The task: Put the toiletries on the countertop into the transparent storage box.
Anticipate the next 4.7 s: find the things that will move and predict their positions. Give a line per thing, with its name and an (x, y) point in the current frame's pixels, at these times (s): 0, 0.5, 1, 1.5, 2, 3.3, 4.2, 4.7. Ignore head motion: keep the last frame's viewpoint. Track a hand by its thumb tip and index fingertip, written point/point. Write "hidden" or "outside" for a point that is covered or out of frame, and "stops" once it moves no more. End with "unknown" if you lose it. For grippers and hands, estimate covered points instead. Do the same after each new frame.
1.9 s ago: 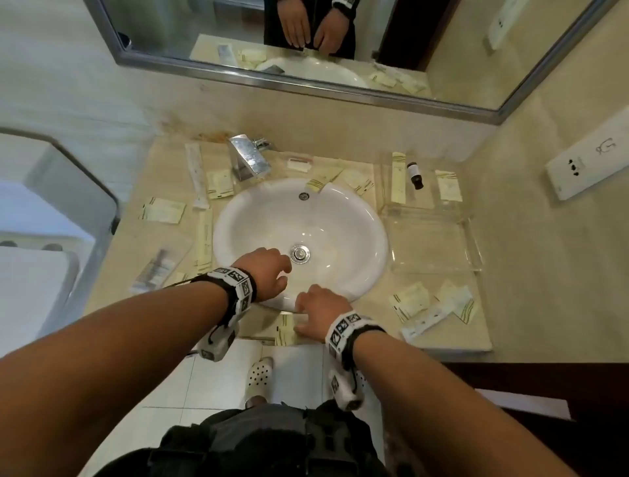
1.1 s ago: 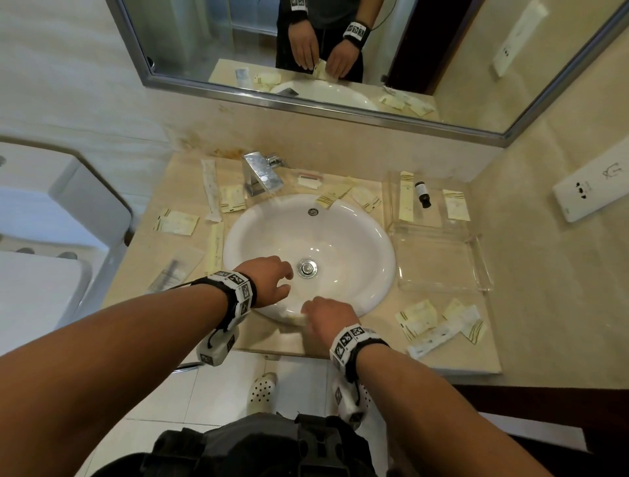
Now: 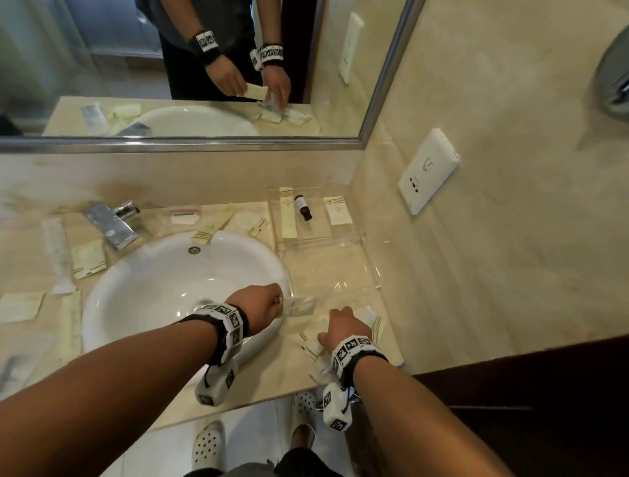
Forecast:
small cream striped sachet: (298, 306) (304, 291) (301, 267) (306, 262) (308, 253) (304, 254) (308, 258) (308, 258)
small cream striped sachet: (313, 340) (313, 338) (326, 287) (340, 259) (338, 255) stops
left hand: (279, 302)/(278, 299) (285, 292)/(285, 289) (285, 270)/(287, 270) (290, 252)/(291, 252) (290, 249)/(289, 243) (314, 281)/(312, 275) (353, 303)/(358, 291) (345, 319)/(352, 308)
right hand: (322, 332)/(334, 321) (321, 336)/(330, 318) (340, 278)/(347, 291) (360, 255)/(357, 253) (354, 249)/(354, 246) (335, 278)/(329, 255) (377, 325)/(378, 312) (368, 331)/(378, 320)

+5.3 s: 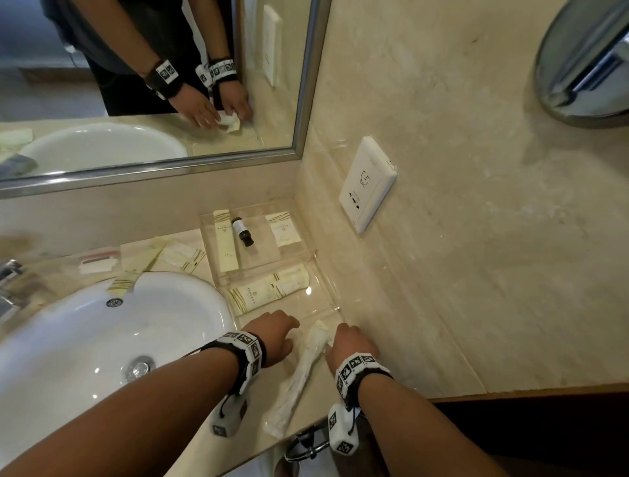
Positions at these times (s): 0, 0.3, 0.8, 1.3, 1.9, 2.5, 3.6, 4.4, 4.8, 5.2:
small cream striped sachet: (322, 334) (330, 319) (239, 305) (219, 261) (243, 270) (253, 264) (263, 282) (258, 286) stops
small cream striped sachet: (283, 228) (283, 228) (283, 228) (283, 228) (286, 238) (290, 245) (288, 278) stops
left hand: (291, 338)/(298, 319) (284, 319)/(289, 295) (238, 310)/(256, 291) (213, 264)/(217, 265) (234, 273)/(234, 273) (244, 272)/(240, 274) (251, 293)/(255, 288) (246, 301)/(256, 290) (246, 296)/(255, 288) (245, 301)/(256, 291)
right hand: (330, 345)/(341, 335) (340, 321)/(338, 297) (264, 300)/(257, 288) (275, 260)/(275, 240) (293, 259)/(283, 242) (303, 259)/(289, 246) (298, 266)/(299, 257) (294, 299)/(291, 279) (289, 289)/(288, 274) (294, 293)/(290, 275)

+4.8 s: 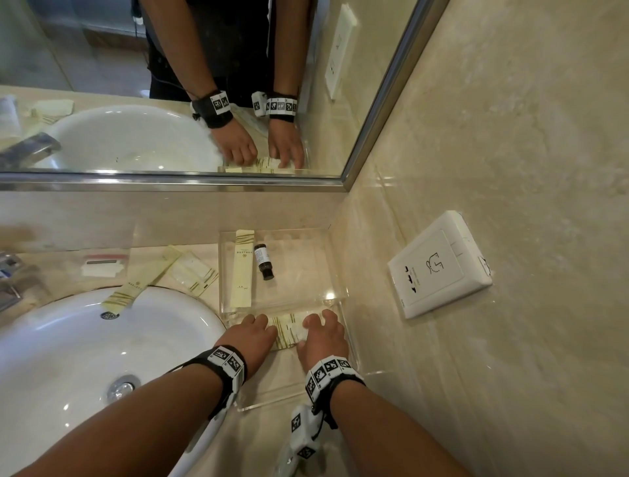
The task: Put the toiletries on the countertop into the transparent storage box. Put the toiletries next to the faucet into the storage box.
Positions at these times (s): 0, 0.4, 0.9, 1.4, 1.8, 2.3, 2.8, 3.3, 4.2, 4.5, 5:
small cream striped sachet: (265, 331) (265, 331) (243, 343) (243, 343) (243, 343) hidden hidden hidden hidden hidden hidden
small cream striped sachet: (194, 273) (194, 273) (194, 273) (194, 273) (194, 273) (177, 270) (184, 268) (187, 271) (180, 265) (209, 303) (284, 322)
clear sewing kit packet with red stripe: (102, 267) (102, 267) (102, 267) (102, 267) (102, 267) (113, 265) (121, 269) (121, 267) (104, 261) (156, 276) (230, 308)
left hand: (253, 342)/(265, 332) (250, 348)/(265, 337) (205, 350)/(212, 326) (99, 347)/(102, 317) (93, 313)/(102, 290) (77, 281)/(104, 257) (93, 287)/(116, 258) (91, 270)/(103, 260) (94, 266)/(85, 259) (154, 285)/(142, 279) (223, 328)/(214, 317)
right hand: (303, 341)/(306, 321) (308, 346)/(307, 323) (254, 328)/(252, 303) (153, 330)/(154, 302) (155, 305)/(162, 280) (178, 275)/(184, 250) (183, 279)/(192, 244) (179, 273)/(198, 255) (153, 253)/(184, 243) (216, 279)/(213, 269) (304, 325)/(304, 317)

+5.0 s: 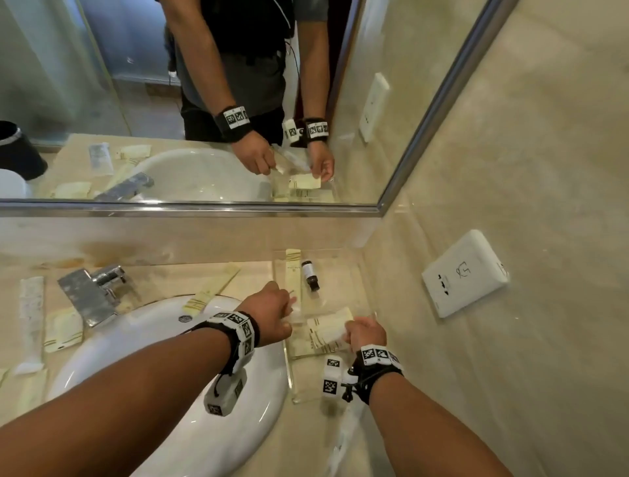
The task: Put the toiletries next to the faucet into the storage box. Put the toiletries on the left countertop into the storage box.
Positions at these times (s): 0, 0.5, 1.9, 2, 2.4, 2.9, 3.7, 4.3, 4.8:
small cream striped sachet: (329, 328) (309, 336) (326, 337) (326, 337) (316, 336) (314, 335) (306, 339) stops
clear sewing kit packet with red stripe: (294, 309) (290, 307) (356, 334) (358, 333) (345, 332) (344, 330) (353, 329) stops
left hand: (289, 325)/(283, 316) (289, 323)/(287, 308) (319, 347)/(325, 329) (315, 354)/(319, 340) (309, 366)/(309, 352) (307, 368)/(307, 352) (268, 349)/(267, 326) (150, 388)/(155, 361) outside
right hand: (348, 329)/(347, 323) (327, 338)/(324, 334) (371, 338)/(367, 323) (370, 338)/(366, 325) (354, 337)/(361, 324) (339, 350)/(337, 336) (307, 335)/(305, 320) (216, 355)/(211, 342) (45, 404)/(47, 384)

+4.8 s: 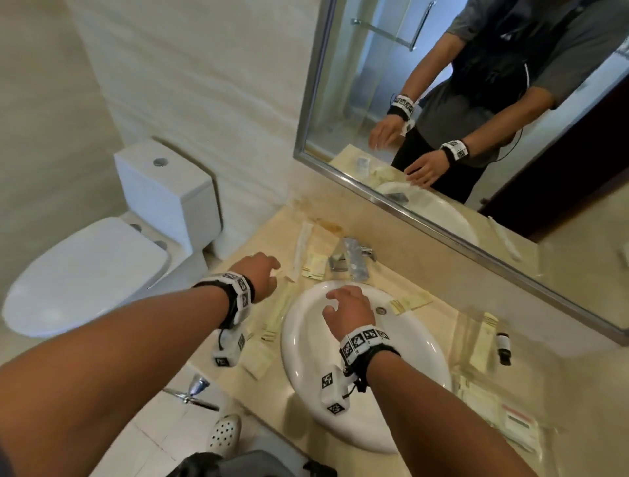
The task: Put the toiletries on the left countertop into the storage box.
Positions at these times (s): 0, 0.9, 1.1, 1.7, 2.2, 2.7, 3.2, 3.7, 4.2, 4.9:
small cream striped sachet: (258, 356) (243, 342) (241, 343) (278, 302) (316, 261) (315, 261) (315, 261) (318, 259) (394, 327) (539, 428)
small cream striped sachet: (263, 267) (263, 267) (263, 267) (263, 267) (269, 265) (267, 273) (277, 267) (297, 267) (368, 312) (479, 393)
left hand: (275, 276)/(279, 262) (229, 301)/(234, 285) (225, 300)/(229, 284) (254, 276)/(259, 263) (262, 275)/(273, 262) (252, 271)/(269, 261) (272, 269)/(268, 260) (308, 270)/(298, 252) (369, 309)/(376, 295) (480, 375)/(486, 370)
right hand: (329, 308)/(328, 296) (246, 349)/(255, 332) (250, 355)/(260, 335) (284, 307)/(284, 297) (316, 276)/(316, 277) (316, 270)/(321, 273) (314, 270)/(320, 273) (314, 278)/(317, 274) (392, 326)/(389, 336) (531, 445)/(523, 446)

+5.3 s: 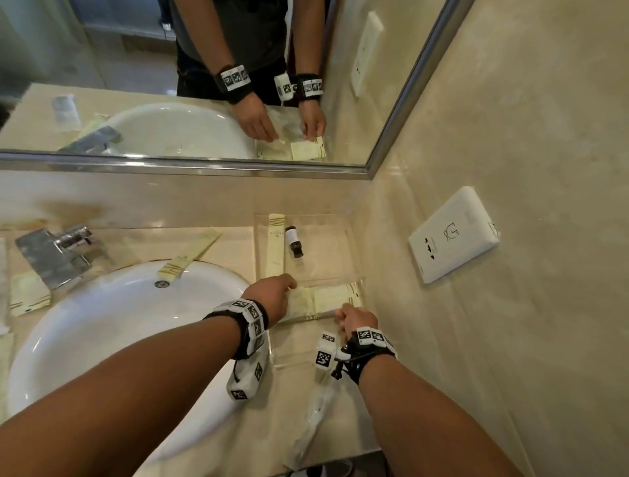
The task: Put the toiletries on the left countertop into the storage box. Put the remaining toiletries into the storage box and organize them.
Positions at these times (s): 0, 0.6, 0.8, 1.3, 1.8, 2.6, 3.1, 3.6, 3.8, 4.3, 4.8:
small cream striped sachet: (336, 298) (334, 292) (334, 292) (335, 293) (334, 293) (307, 311) hidden hidden hidden hidden hidden
small cream striped sachet: (30, 293) (30, 293) (30, 293) (30, 293) (30, 293) (30, 293) (30, 293) (24, 301) (33, 300) (39, 310) (21, 329)
long cream striped packet: outside outside outside outside outside outside outside outside outside (12, 360) (2, 383)
left hand: (283, 291)/(292, 283) (284, 307)/(301, 291) (288, 309)/(303, 296) (302, 339)/(311, 322) (294, 326)/(300, 302) (79, 366)/(85, 345) outside outside outside outside outside
right hand: (342, 312)/(335, 319) (345, 305)/(338, 316) (342, 306)/(338, 317) (335, 310)/(338, 318) (329, 309)/(327, 304) (134, 345)/(130, 340) (13, 365)/(20, 353) (19, 332)/(18, 301) (29, 331)/(24, 299) (37, 323)/(35, 312) (29, 327)/(19, 316)

